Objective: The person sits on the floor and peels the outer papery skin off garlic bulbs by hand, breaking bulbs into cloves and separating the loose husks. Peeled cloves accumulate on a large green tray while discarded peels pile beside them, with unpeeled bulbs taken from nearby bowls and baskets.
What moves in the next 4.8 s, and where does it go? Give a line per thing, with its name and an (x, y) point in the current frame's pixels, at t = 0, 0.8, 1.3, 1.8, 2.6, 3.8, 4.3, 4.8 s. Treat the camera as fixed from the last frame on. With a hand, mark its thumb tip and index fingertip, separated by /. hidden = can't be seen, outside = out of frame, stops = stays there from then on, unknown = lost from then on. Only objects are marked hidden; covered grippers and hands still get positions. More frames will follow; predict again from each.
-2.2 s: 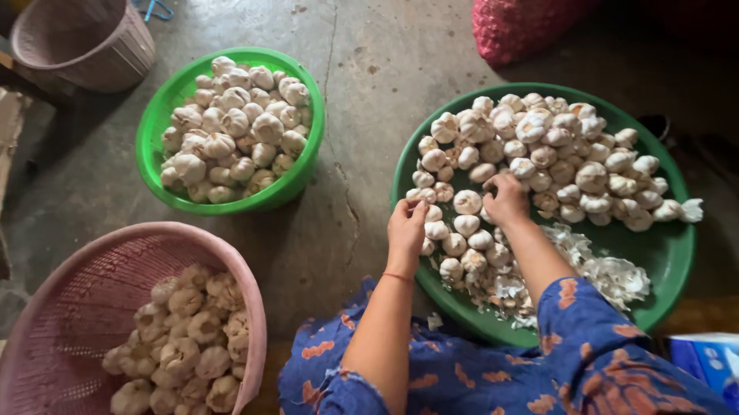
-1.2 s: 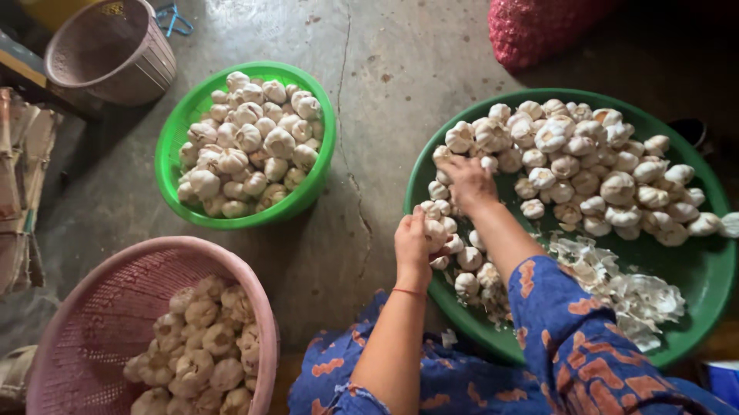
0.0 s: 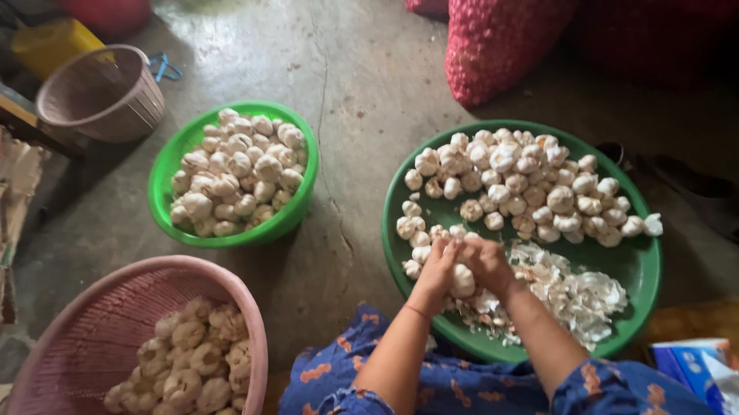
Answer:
left hand: (455, 243)/(460, 238) (487, 270)/(461, 250) (457, 242)/(458, 233) (476, 268)/(460, 247) (472, 274)/(470, 257) (300, 298)/(268, 272) (433, 266)/(434, 263) (448, 269)/(446, 254)
right hand: (459, 245)/(453, 242) (466, 240)/(460, 246) (464, 258)/(462, 250) (476, 244)/(474, 251) (476, 250)/(464, 255) (313, 323)/(303, 301) (462, 271)/(467, 262) (461, 256)/(457, 247)

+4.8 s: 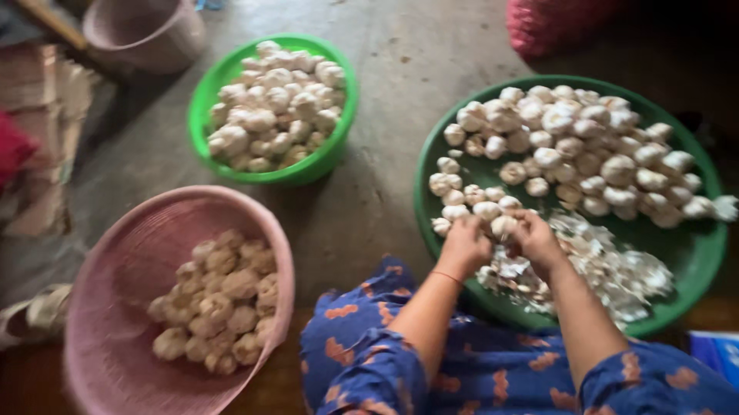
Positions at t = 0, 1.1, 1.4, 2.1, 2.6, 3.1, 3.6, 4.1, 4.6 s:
handful of garlic bulbs: (497, 228) (492, 233) (513, 225) (503, 222) (370, 107) (316, 102) hidden hidden hidden
handful of garlic bulbs: hidden hidden hidden hidden hidden hidden (474, 224) (476, 231) (494, 227)
left hand: (488, 232)/(488, 216) (471, 202)/(480, 189) (498, 224)/(492, 193) (507, 217)/(506, 199) (316, 142)/(309, 126) (315, 150)/(310, 132) (433, 174)/(435, 172) (461, 224)/(467, 220) (459, 206)/(460, 197)
right hand: (504, 221)/(500, 211) (499, 244)/(520, 228) (540, 205)/(521, 214) (510, 207)/(481, 207) (371, 113)/(377, 94) (317, 111)/(313, 74) (492, 222)/(481, 204) (478, 230)/(483, 220) (498, 224)/(490, 207)

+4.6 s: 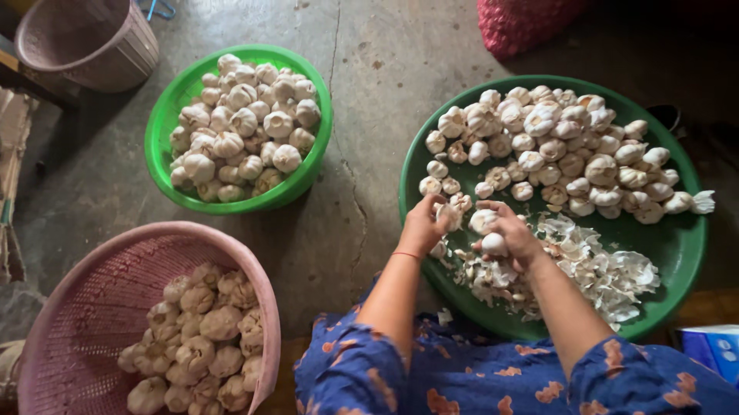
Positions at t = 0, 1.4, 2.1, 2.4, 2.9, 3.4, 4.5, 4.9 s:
handful of garlic bulbs: (486, 229) (243, 137) hidden hidden hidden hidden hidden hidden
handful of garlic bulbs: hidden hidden (515, 225) (514, 228) (490, 213) (478, 216) (485, 221) (427, 168)
left hand: (448, 210)/(449, 201) (255, 165)/(240, 148) (439, 189)/(441, 187) (439, 241)/(443, 235) (466, 214)/(470, 207) (482, 229)/(476, 213) (474, 215)/(474, 195) (432, 173)/(415, 142)
right hand: (489, 226)/(479, 208) (263, 145)/(245, 122) (485, 256)/(482, 240) (514, 212)/(514, 207) (497, 230)/(498, 199) (492, 220)/(483, 200) (489, 207)/(483, 198) (440, 163)/(417, 165)

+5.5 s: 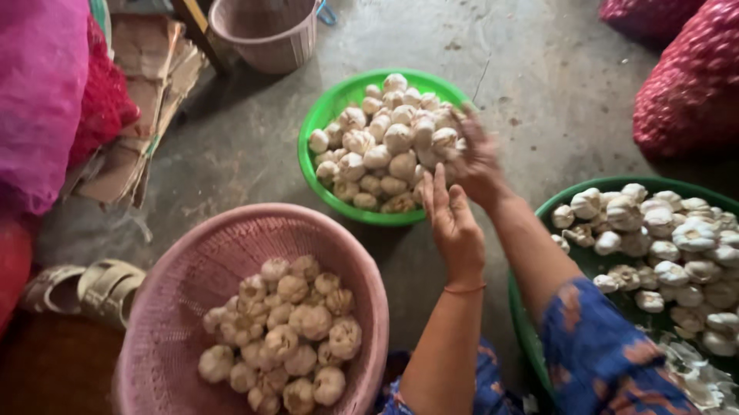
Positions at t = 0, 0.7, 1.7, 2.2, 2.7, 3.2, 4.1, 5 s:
bright green bowl of garlic: (388, 146) (420, 167) (456, 214) stops
small white garlic bulb: hidden (612, 332) (612, 332) (595, 312) (584, 296) (567, 284) (509, 233) hidden
few small garlic bulbs: hidden hidden hidden (638, 287) (638, 287) (627, 281) (516, 202) hidden
left hand: (457, 189)/(441, 165) (458, 194)/(452, 174) (587, 271)/(587, 254) (589, 294)/(585, 281) (590, 292)/(589, 281) (563, 273)/(577, 271) (532, 232)/(512, 206) (589, 286)/(590, 274)
right hand: (442, 148)/(449, 113) (436, 218)/(413, 192) (469, 340)/(464, 325) (580, 312)/(593, 293) (615, 314)/(621, 313) (588, 281)/(588, 275) (492, 200)/(526, 162) (570, 275)/(578, 273)

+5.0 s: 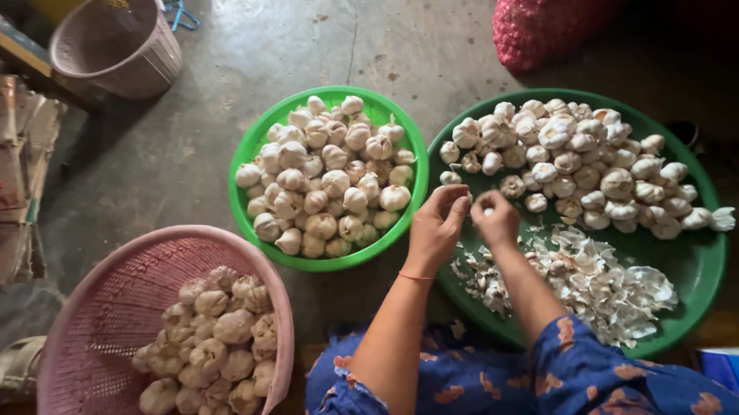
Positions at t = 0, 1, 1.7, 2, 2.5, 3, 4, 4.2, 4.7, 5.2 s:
small white garlic bulb: (487, 212) (452, 169) hidden hidden hidden hidden hidden hidden hidden hidden
large pinkish garlic bulb: hidden hidden hidden hidden hidden (500, 177) (493, 232) (483, 226) (469, 233) (502, 290)
large white garlic bulb: hidden hidden hidden hidden hidden hidden (517, 192) (500, 184) (477, 157) (526, 232)
left hand: (465, 202)/(465, 191) (437, 181)/(429, 163) (427, 185)/(418, 158) (451, 188)/(449, 168) (462, 194)/(465, 181) (466, 207)/(468, 199) (479, 214)/(479, 216) (476, 215)/(476, 206) (451, 195)/(469, 211) (519, 257)/(523, 228)
right hand: (467, 198)/(475, 194) (455, 160)/(449, 160) (554, 179)/(568, 160) (532, 177)/(563, 154) (478, 129)/(483, 101) (486, 185)/(498, 156) (509, 205)/(500, 214) (495, 176)/(500, 159) (477, 167)/(475, 140) (530, 240)/(525, 227)

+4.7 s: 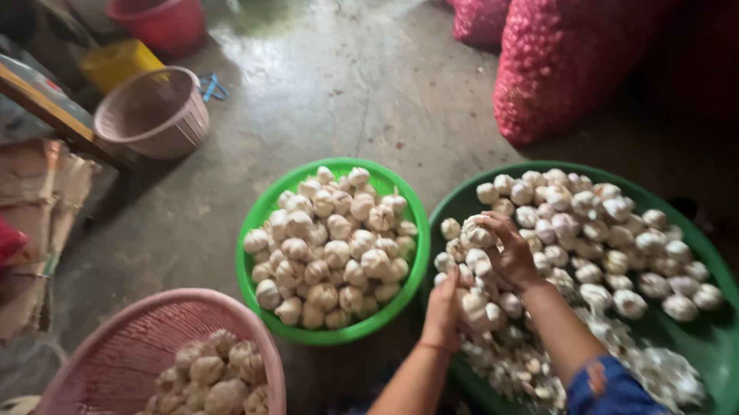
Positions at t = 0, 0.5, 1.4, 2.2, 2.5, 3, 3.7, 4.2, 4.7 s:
large pinkish garlic bulb: (473, 307) (495, 351) (492, 311) (551, 308) (567, 323) (552, 327) (534, 306) (370, 333) (208, 360)
large white garlic bulb: (479, 232) (529, 314) (570, 385) outside outside outside (563, 384) hidden hidden
left hand: (454, 267)/(473, 283) (523, 341)/(526, 308) (491, 353)/(508, 326) (567, 410)/(563, 373) outside/(566, 412) (544, 383)/(547, 379) (536, 347)/(546, 328) (307, 385)/(290, 352) (438, 327)/(448, 314)
right hand: (480, 240)/(476, 215) (535, 322)/(529, 305) (586, 383)/(564, 342) outside/(587, 372) outside/(589, 395) (616, 410)/(565, 363) (592, 362)/(561, 340) (360, 342)/(335, 342) (454, 350)/(449, 351)

